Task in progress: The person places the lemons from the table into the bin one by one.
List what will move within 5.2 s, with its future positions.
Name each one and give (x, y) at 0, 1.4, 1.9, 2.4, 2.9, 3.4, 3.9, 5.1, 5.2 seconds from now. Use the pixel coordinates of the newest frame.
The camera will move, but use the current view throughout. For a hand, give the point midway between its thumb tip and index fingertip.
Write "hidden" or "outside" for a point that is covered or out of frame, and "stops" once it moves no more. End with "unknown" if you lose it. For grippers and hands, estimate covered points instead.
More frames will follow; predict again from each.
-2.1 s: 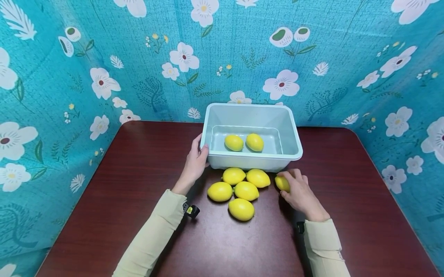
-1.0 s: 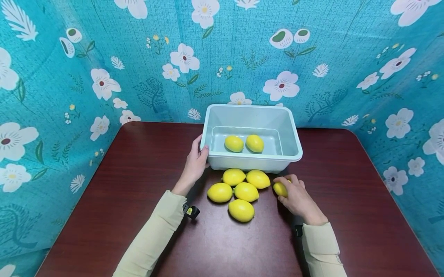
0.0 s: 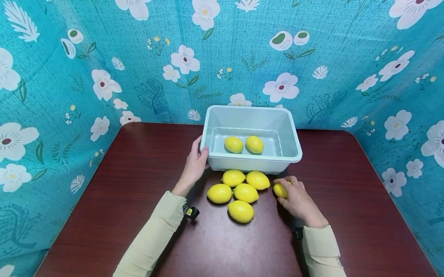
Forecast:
yellow lemon: (284, 190) (285, 189) (285, 189) (285, 188) (285, 187) (286, 187) (288, 185) (297, 176) (297, 175)
right hand: (282, 190) (284, 188) (284, 186) (283, 187) (283, 186) (283, 185) (285, 184) (294, 175) (294, 174)

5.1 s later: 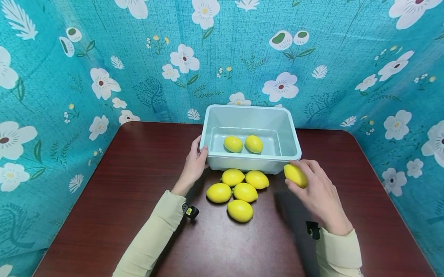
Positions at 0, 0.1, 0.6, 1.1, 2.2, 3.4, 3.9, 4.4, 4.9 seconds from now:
yellow lemon: (296, 175) (296, 175) (298, 170) (299, 164) (292, 152) (283, 145) (276, 149) (260, 142) (260, 142)
right hand: (293, 174) (294, 173) (295, 169) (296, 165) (289, 154) (284, 147) (283, 146) (284, 151) (284, 155)

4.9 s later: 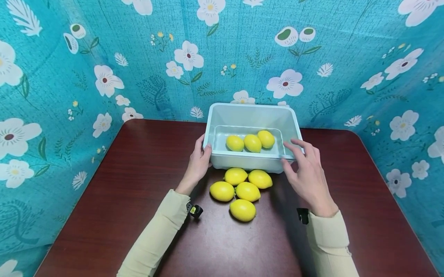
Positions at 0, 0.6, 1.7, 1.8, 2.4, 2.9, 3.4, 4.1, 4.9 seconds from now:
right hand: (289, 153) (283, 159) (253, 186) (250, 189) (240, 205) (239, 213) (239, 216) stops

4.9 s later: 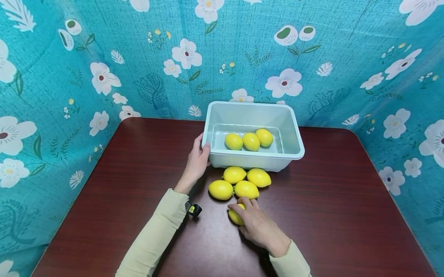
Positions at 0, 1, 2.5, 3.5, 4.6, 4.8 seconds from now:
yellow lemon: (240, 214) (239, 213) (242, 203) (255, 182) (282, 154) (284, 152)
right hand: (240, 218) (239, 217) (240, 204) (256, 180) (283, 154) (285, 151)

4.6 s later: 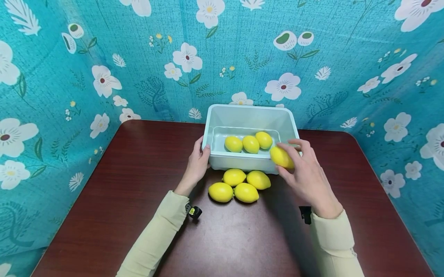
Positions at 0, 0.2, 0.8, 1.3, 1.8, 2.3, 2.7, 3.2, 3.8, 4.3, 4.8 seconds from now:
yellow lemon: (282, 158) (284, 155) (285, 147) (261, 154) stops
left hand: (211, 141) (211, 141) (211, 141) (211, 141) (211, 141) (211, 141) (211, 141) (211, 141) (206, 146) (222, 184) (231, 193)
right hand: (282, 157) (285, 154) (285, 147) (287, 146) (288, 148) (288, 142) (294, 138) (294, 139) stops

